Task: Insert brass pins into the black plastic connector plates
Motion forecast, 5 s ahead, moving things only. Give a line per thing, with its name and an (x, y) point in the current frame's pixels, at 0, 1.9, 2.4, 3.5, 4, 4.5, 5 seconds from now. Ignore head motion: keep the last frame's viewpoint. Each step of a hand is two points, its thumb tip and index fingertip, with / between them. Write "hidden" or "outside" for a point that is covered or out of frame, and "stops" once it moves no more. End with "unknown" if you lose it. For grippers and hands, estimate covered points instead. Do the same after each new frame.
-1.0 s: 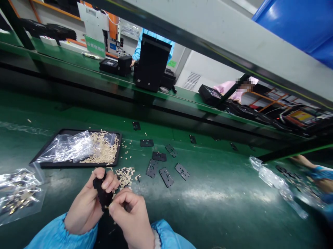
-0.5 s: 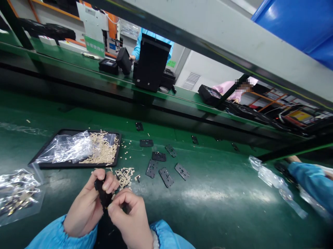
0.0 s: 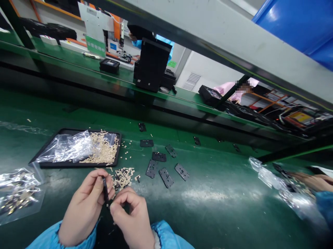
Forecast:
black plastic connector plate: (106, 191) (107, 190) (116, 193) hidden (169, 132) stops
left hand: (109, 177)/(106, 176) (110, 177)/(105, 176) (123, 192)/(122, 189) unknown
right hand: (114, 208)/(114, 213) (117, 212)/(107, 208) (121, 199)/(119, 198) unknown

